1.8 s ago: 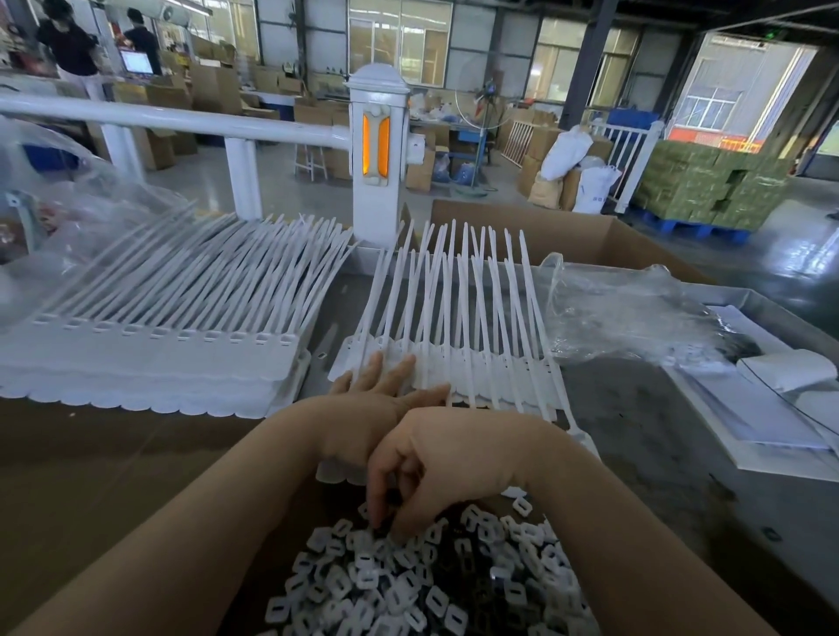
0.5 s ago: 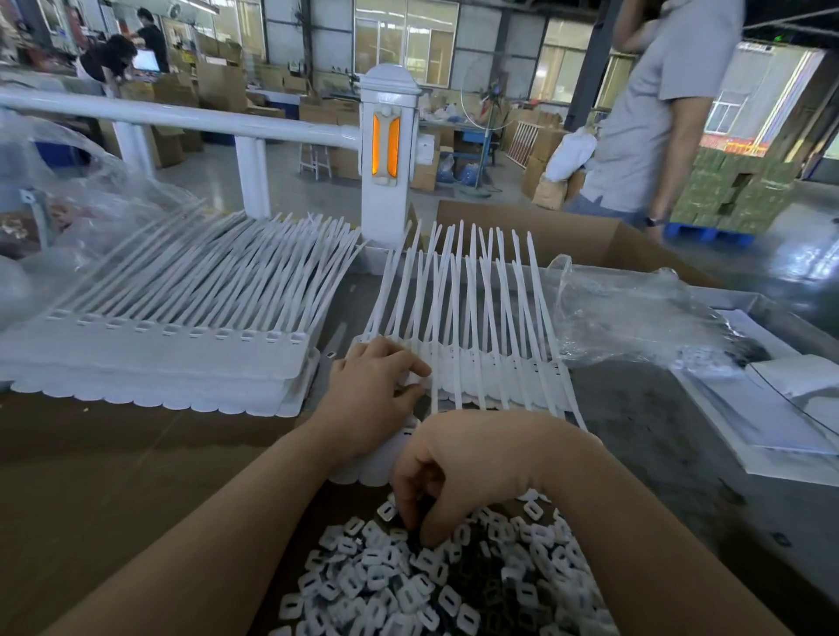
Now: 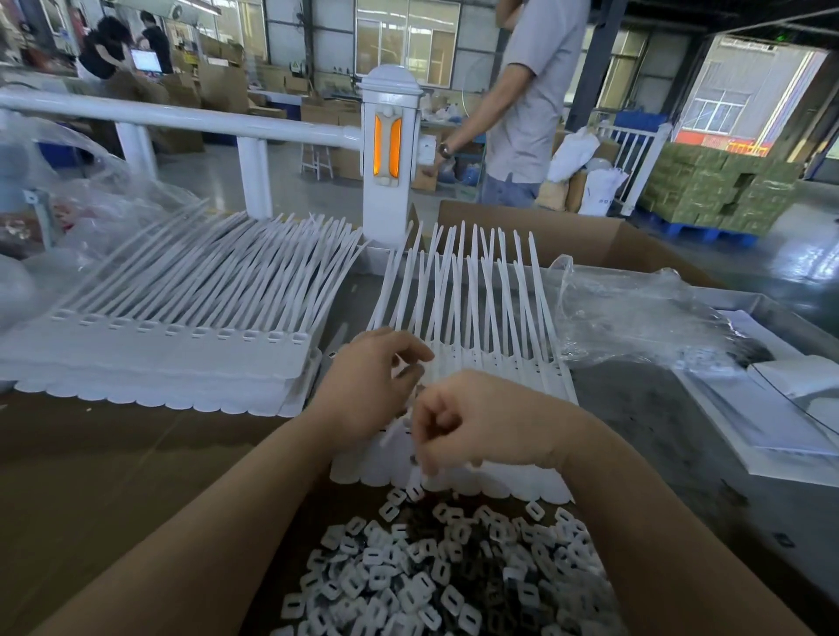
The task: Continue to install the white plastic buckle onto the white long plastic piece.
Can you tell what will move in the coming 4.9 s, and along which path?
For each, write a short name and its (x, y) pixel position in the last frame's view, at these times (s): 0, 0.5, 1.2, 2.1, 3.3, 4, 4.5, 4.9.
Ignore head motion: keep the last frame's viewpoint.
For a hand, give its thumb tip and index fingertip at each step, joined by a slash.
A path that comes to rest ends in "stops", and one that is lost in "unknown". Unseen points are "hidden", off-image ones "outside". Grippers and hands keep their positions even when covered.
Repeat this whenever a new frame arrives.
row of joined long white plastic seal ties: (461, 367) (461, 439) stops
small metal locking clip: hidden (429, 391) (430, 395) hidden (434, 404) (434, 422) (429, 411) (425, 402)
left hand: (419, 364)/(433, 355) (424, 389)/(427, 379) (430, 397)/(430, 377) (424, 415)/(427, 407) (433, 406)/(434, 414) (432, 419)/(433, 409) (422, 416)/(414, 408) (417, 421)/(412, 411)
right hand: (420, 463)/(419, 455) (430, 398)/(433, 390) (434, 402)/(434, 402) (437, 436)/(434, 431) (438, 406)/(436, 404) (439, 424)/(437, 418) (442, 433)/(440, 421) (427, 441)/(423, 439)

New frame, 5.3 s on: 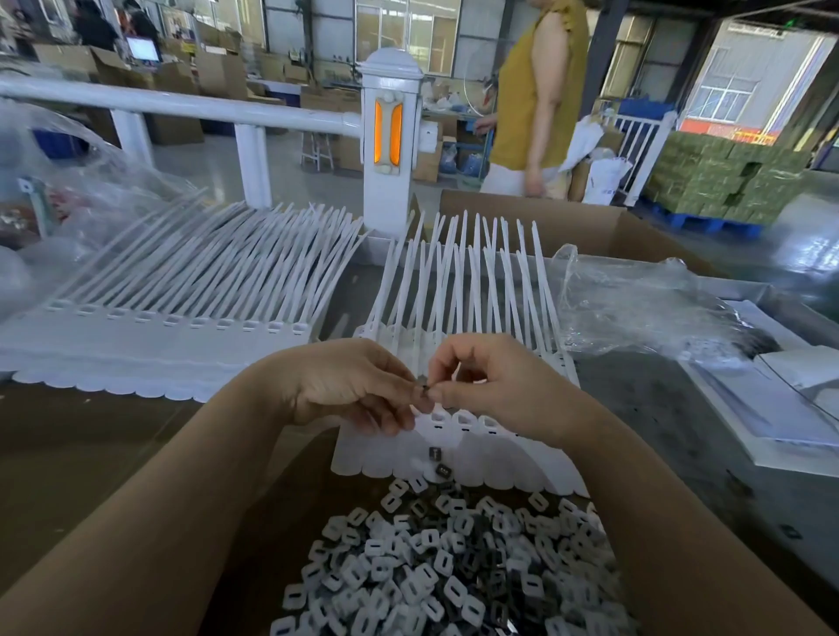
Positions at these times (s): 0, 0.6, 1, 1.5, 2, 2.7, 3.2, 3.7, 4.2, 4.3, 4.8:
row of joined long white plastic seal ties: (461, 425) (461, 425) (461, 425) (461, 425) (453, 431) (454, 430) (455, 432) (455, 434) (456, 375) (457, 374) (457, 426)
small metal locking clip: (423, 384) (426, 378) (431, 381) (392, 396) (358, 410) hidden hidden hidden (358, 414) stops
small white plastic buckle: hidden hidden hidden (399, 488) (399, 488) (399, 488) (399, 488) (399, 488) (398, 488) (395, 489) (411, 381)
left hand: (431, 401)/(429, 411) (420, 386)/(423, 387) (428, 385)/(427, 388) (396, 392)/(383, 398) (365, 405)/(350, 407) (360, 410)/(351, 405) (361, 403)/(351, 401) (362, 410)/(356, 402) (365, 408)/(357, 401) (371, 405)/(357, 400) (417, 376)/(415, 388)
right hand: (428, 395)/(428, 390) (437, 369)/(434, 371) (431, 371)/(430, 385) (432, 388)/(435, 401) (433, 389)/(434, 401) (432, 389)/(433, 399) (432, 392)/(432, 402) (425, 410)/(425, 413) (399, 486)/(382, 473) (397, 486)/(384, 474) (412, 374)/(408, 380)

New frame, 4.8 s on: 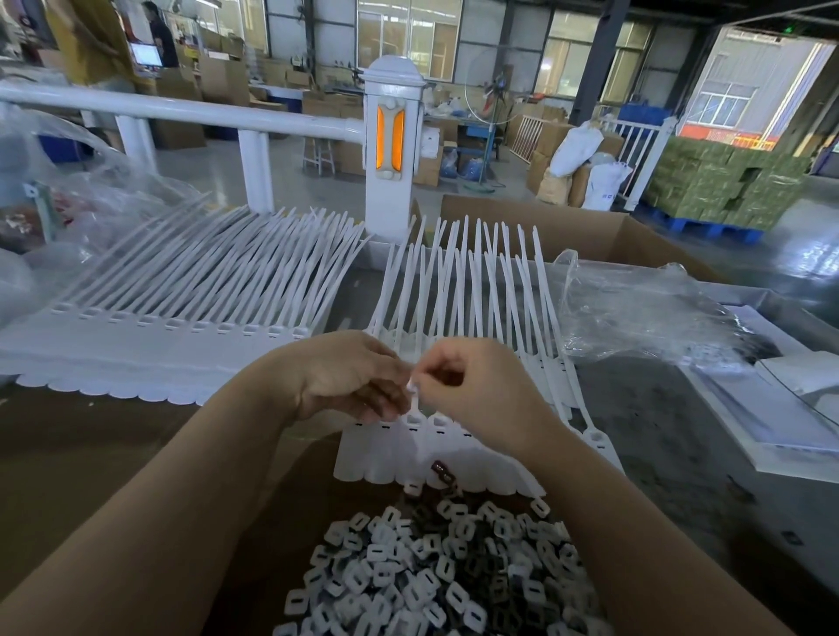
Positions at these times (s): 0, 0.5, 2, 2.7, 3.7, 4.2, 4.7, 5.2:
row of joined long white plastic seal ties: (458, 435) (458, 435) (453, 441) (456, 375) (454, 427) stops
small white plastic buckle: (412, 386) (413, 376) (360, 417) (360, 418) (360, 411) hidden hidden hidden
small metal locking clip: (440, 469) (440, 469) (440, 469) (433, 477) (423, 368) (401, 383) (412, 390) (385, 413)
left hand: (418, 381)/(416, 393) (409, 370)/(408, 374) (364, 412)/(352, 408) (365, 408)/(353, 409) (420, 372)/(415, 375) (399, 399)/(396, 397) (410, 379)/(411, 388) (391, 400)/(380, 409)
right hand: (413, 379)/(409, 385) (422, 372)/(421, 375) (420, 406)/(415, 410) (426, 479)/(431, 466) (425, 363)/(422, 379) (415, 391)/(415, 399) (421, 393)/(417, 399) (423, 388)/(419, 397)

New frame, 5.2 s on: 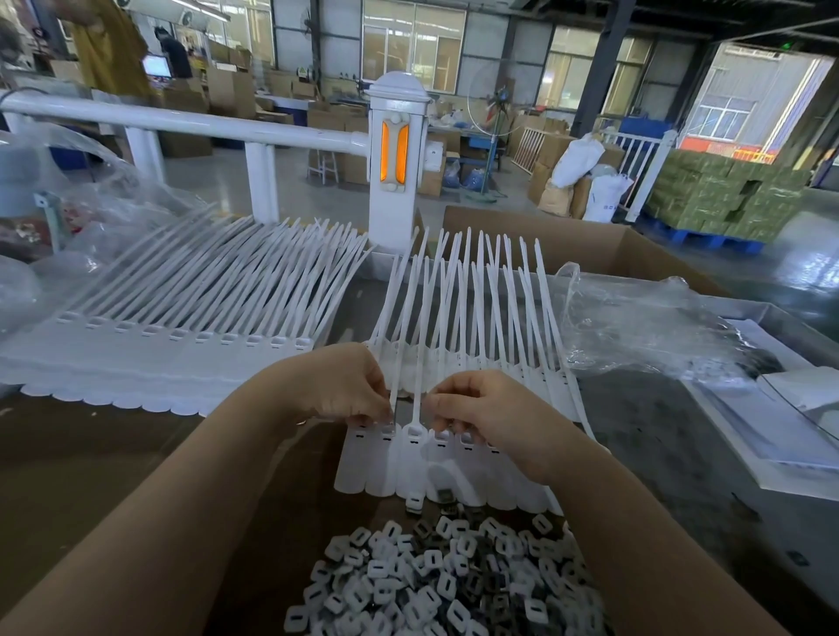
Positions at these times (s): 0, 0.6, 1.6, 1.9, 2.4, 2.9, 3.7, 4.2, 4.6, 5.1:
row of joined long white plastic seal ties: (456, 442) (457, 444) (458, 444) (458, 443) (460, 445) (460, 386) (457, 447) stops
small white plastic buckle: (414, 502) (414, 502) (414, 502) (414, 502) (414, 502) (414, 502) (430, 408) (433, 397) (399, 398) (397, 410)
left hand: (394, 411)/(383, 421) (393, 418)/(392, 419) (397, 421)/(391, 417) (394, 417)/(394, 418) (389, 422)/(398, 424) (396, 423)/(395, 418) (419, 403)/(424, 401) (434, 393)/(431, 392) (397, 394)/(394, 396) (395, 407)/(389, 411)
right hand: (426, 400)/(422, 409) (426, 399)/(423, 408) (429, 399)/(423, 407) (429, 398)/(423, 407) (429, 399)/(423, 407) (418, 486)/(407, 479) (432, 412)/(431, 406) (434, 392)/(435, 388) (435, 424)/(410, 421) (424, 423)/(415, 425)

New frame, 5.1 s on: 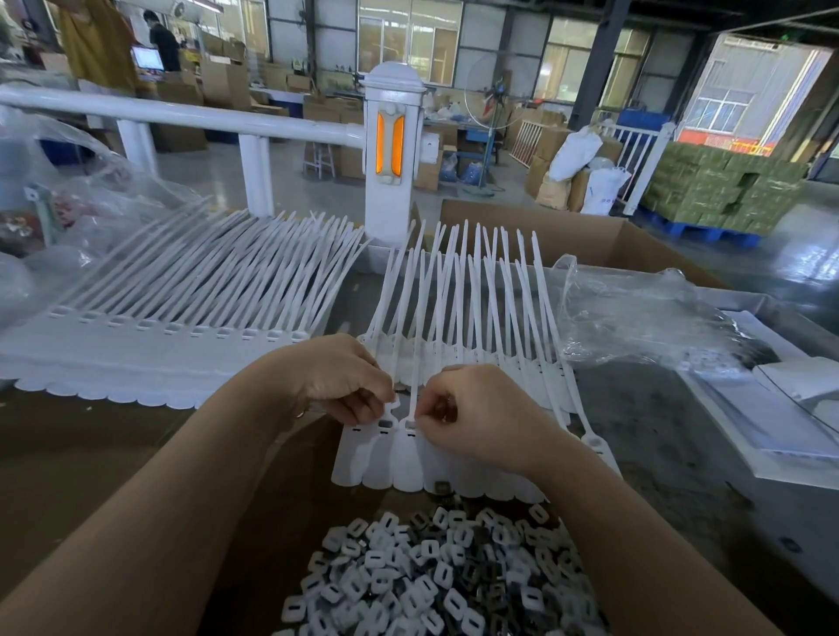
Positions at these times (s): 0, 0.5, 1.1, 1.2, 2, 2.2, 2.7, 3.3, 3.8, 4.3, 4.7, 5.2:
row of joined long white plastic seal ties: (452, 450) (452, 444) (453, 443) (453, 443) (451, 441) (451, 442) (449, 442) (451, 431) stops
small white plastic buckle: (393, 403) (387, 422) (387, 423) (387, 423) (387, 425) (386, 427) (386, 427) (386, 423) (386, 423) (386, 423) (386, 423) hidden
small metal locking clip: (419, 412) (425, 401) (425, 401) (424, 402) hidden hidden hidden (429, 359) (426, 372) (431, 376) (426, 386) (413, 424)
left hand: (391, 400)/(386, 404) (383, 410)/(386, 413) (390, 408)/(389, 412) (390, 411)/(389, 414) (398, 416)/(391, 412) (397, 418)/(393, 408) (399, 420)/(393, 410) (431, 356)/(424, 377) (425, 372)/(420, 376) (425, 365)/(423, 374) (426, 383)/(419, 392) (409, 420)/(405, 418)
right hand: (420, 415)/(411, 418) (428, 402)/(426, 408) (426, 401)/(424, 407) (425, 402)/(423, 406) (425, 402)/(423, 406) (425, 402)/(424, 406) (429, 388)/(427, 397) (432, 362)/(427, 365) (437, 361)/(432, 362) (435, 370)/(432, 383) (431, 383)/(429, 392) (441, 383)/(440, 391)

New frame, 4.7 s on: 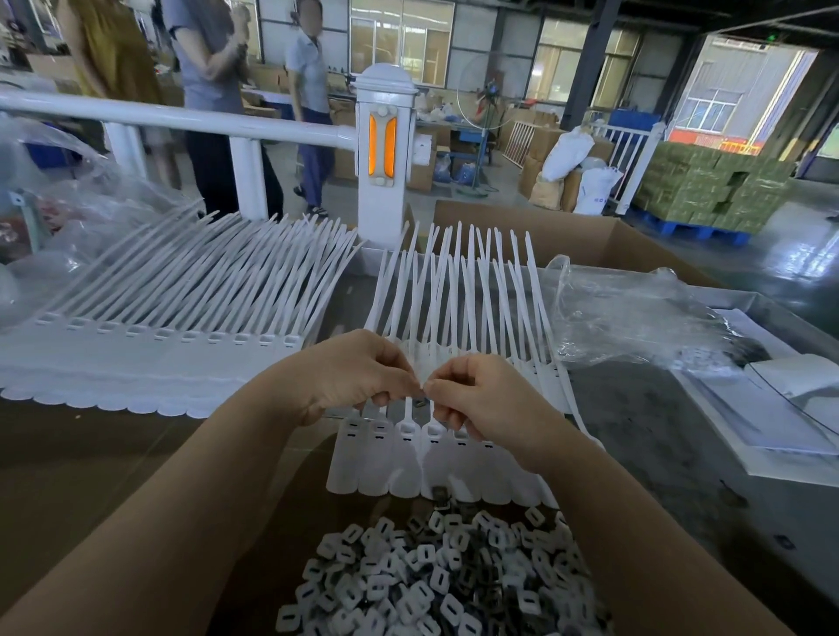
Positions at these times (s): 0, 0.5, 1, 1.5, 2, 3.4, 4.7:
small metal locking clip: (421, 389) (408, 428) (408, 430) (409, 431) (408, 431) (408, 430) hidden
small white plastic buckle: hidden hidden hidden hidden hidden (417, 391) (408, 425)
left hand: (420, 385)/(414, 395) (404, 423)/(400, 422) (412, 422)/(399, 423) (419, 423)/(399, 430) (413, 419)/(399, 424) (421, 377)/(420, 386) (414, 411)/(401, 425)
right hand: (426, 386)/(424, 395) (436, 385)/(434, 394) (436, 390)/(435, 397) (436, 392)/(434, 400) (432, 406)/(431, 410) (422, 399)/(417, 400) (435, 395)/(430, 400)

